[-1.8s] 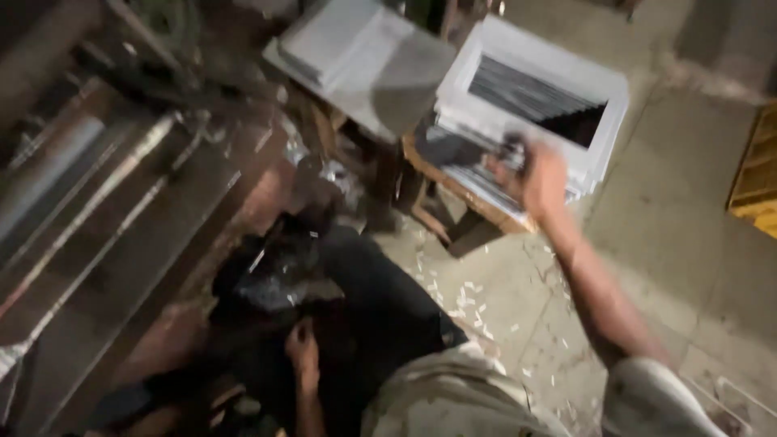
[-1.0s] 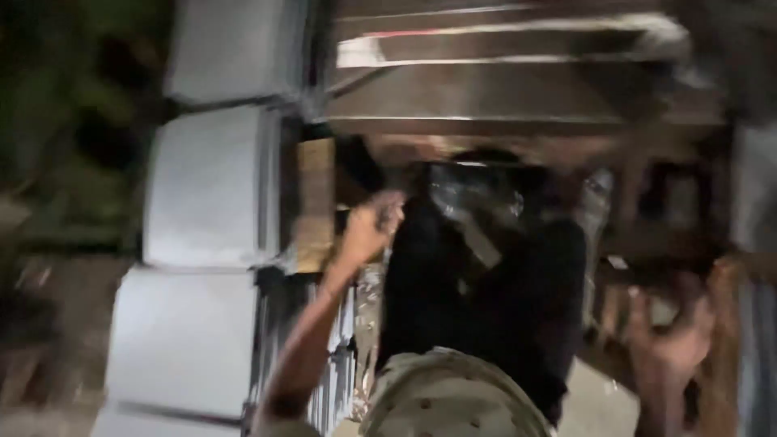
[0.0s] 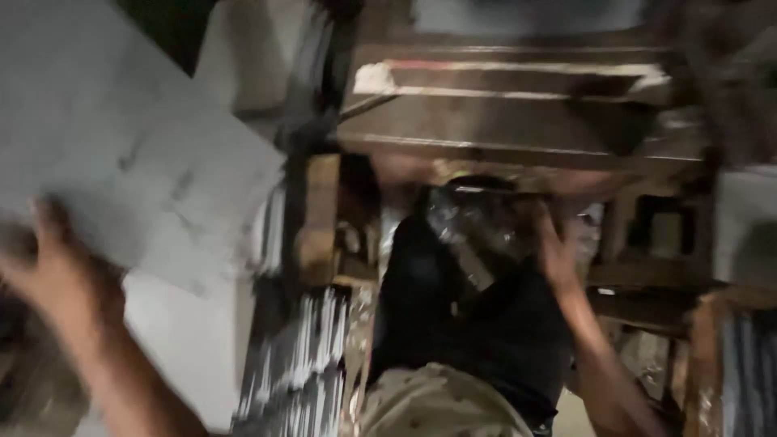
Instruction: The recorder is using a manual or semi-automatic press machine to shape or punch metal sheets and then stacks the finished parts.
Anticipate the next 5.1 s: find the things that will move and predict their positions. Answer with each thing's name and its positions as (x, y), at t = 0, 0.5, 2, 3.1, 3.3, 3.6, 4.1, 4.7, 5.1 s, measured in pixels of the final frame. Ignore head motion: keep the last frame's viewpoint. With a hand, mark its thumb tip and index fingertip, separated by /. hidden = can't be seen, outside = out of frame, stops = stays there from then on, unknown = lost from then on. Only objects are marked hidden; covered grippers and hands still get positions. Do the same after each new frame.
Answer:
grey metal sheet: (524, 12) (534, 19) (603, 309) outside outside stops
grey metal sheet: (121, 140) (399, 245) (511, 16) (515, 5) stops
grey metal sheet: hidden (223, 192) (223, 192) (223, 192) (223, 192) (223, 192) (223, 192) (223, 192) (132, 136)
left hand: (77, 219)/(82, 233) (356, 276)/(351, 257) (499, 37)/(487, 52) (465, 262)/(462, 259) (468, 258)/(466, 254) (467, 263)/(465, 258) (451, 243)/(451, 229) (313, 188)/(262, 164) (92, 171)/(103, 187)
right hand: (542, 210)/(535, 199) (547, 15)/(512, 47) (585, 372)/(584, 358) outside (770, 428)/(740, 434) outside (711, 360)/(770, 359) (533, 289)/(548, 268) (547, 192)/(542, 180)

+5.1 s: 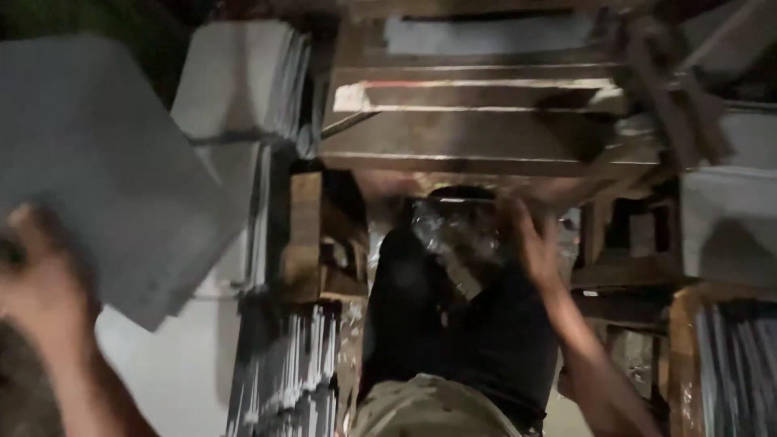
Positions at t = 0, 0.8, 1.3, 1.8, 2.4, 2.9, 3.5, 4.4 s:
grey metal sheet: (486, 34) (499, 107) (605, 278) (568, 287) (565, 296) outside outside outside
grey metal sheet: (103, 176) (355, 228) (457, 79) (476, 47) (483, 31) (492, 20) stops
left hand: (62, 213)/(74, 227) (324, 263)/(315, 268) (427, 121)/(403, 134) (460, 77)/(454, 91) (475, 43)/(485, 59) (484, 226)/(485, 229) (443, 266)/(439, 263) (222, 200)/(212, 220)
right hand: (517, 208)/(513, 196) (497, 169)/(493, 170) (593, 355)/(579, 348) (572, 355)/(571, 345) (570, 363)/(556, 357) outside/(729, 434) outside (507, 306)/(528, 276)

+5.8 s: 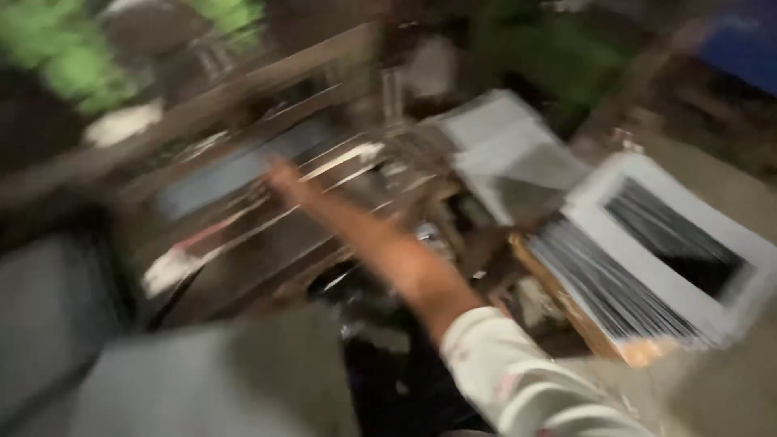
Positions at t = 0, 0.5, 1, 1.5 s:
grey metal sheet: (237, 172) (261, 215) (401, 316) (467, 321)
right hand: (262, 167)/(258, 166) (300, 263)/(296, 262) (457, 376)/(442, 388) (513, 369)/(495, 365)

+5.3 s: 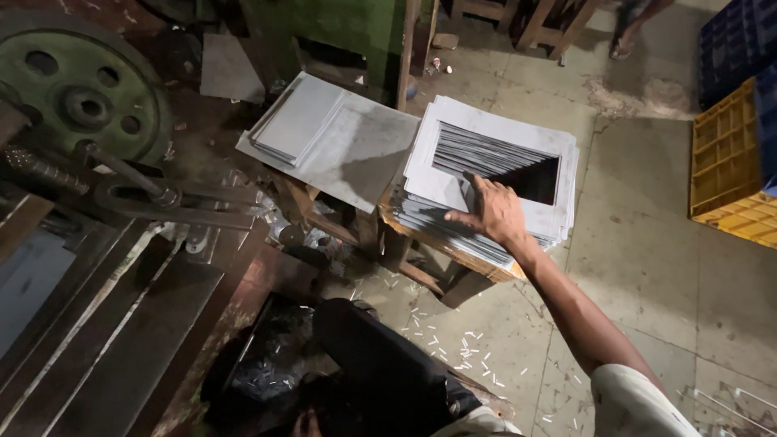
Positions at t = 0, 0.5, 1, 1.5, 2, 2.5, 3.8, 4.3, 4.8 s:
grey metal sheet: (495, 164) (416, 208) stops
grey metal sheet: (24, 267) (24, 267) (24, 267) (24, 267) (24, 267) (58, 281) (354, 290) (351, 341) (351, 363)
right hand: (447, 219)/(472, 174) (440, 213)/(461, 170) (317, 408)/(301, 379) (323, 414)/(311, 391) (277, 361)/(273, 366) (14, 307)/(49, 347) (402, 332)/(395, 332) (407, 356)/(402, 341) (412, 372)/(407, 366)

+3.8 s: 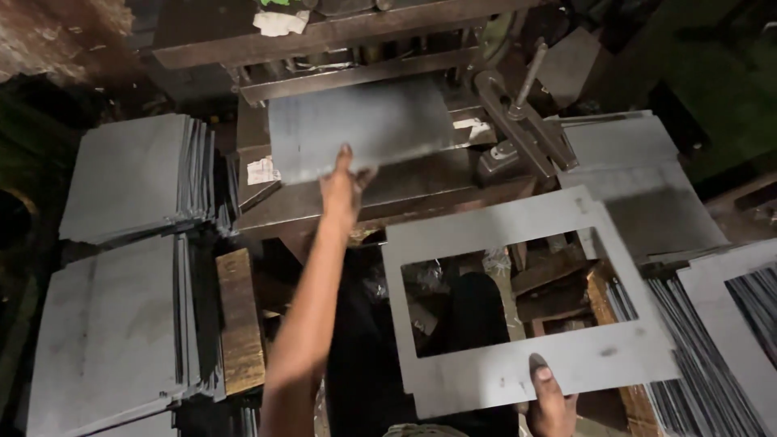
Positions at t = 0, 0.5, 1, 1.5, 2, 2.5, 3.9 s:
grey metal sheet: (520, 297) (461, 323) (463, 334) outside outside stops
grey metal sheet: (361, 127) (368, 106) (373, 108) (373, 108) (373, 108) (373, 108) (377, 134)
left hand: (343, 150)/(341, 160) (349, 119)/(349, 131) (400, 210)/(399, 198) (393, 315)/(384, 309) (404, 321)/(403, 316) (189, 304)/(150, 299) (195, 309)/(134, 302)
right hand: (540, 365)/(529, 358) (496, 382)/(500, 370) (514, 396)/(504, 388) outside (487, 411)/(498, 430) (401, 228)/(397, 234) (380, 165)/(372, 181)

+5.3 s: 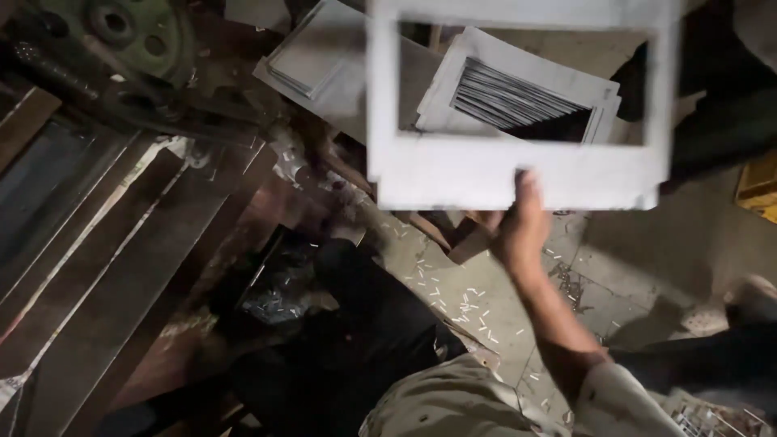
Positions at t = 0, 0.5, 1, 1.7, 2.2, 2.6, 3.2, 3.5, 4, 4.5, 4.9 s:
grey metal sheet: (520, 85) (494, 114) (494, 114) (494, 114) (494, 114) (494, 114) hidden hidden hidden hidden hidden
right hand: (532, 177)/(494, 192) (388, 286)/(387, 302) (344, 315)/(343, 321) (387, 290)/(378, 301) (368, 326)/(374, 322) (365, 340)/(375, 337) (341, 360)/(351, 364) (362, 344)/(359, 343) (346, 343)/(345, 345) (323, 343)/(323, 346) (94, 238)/(118, 269)

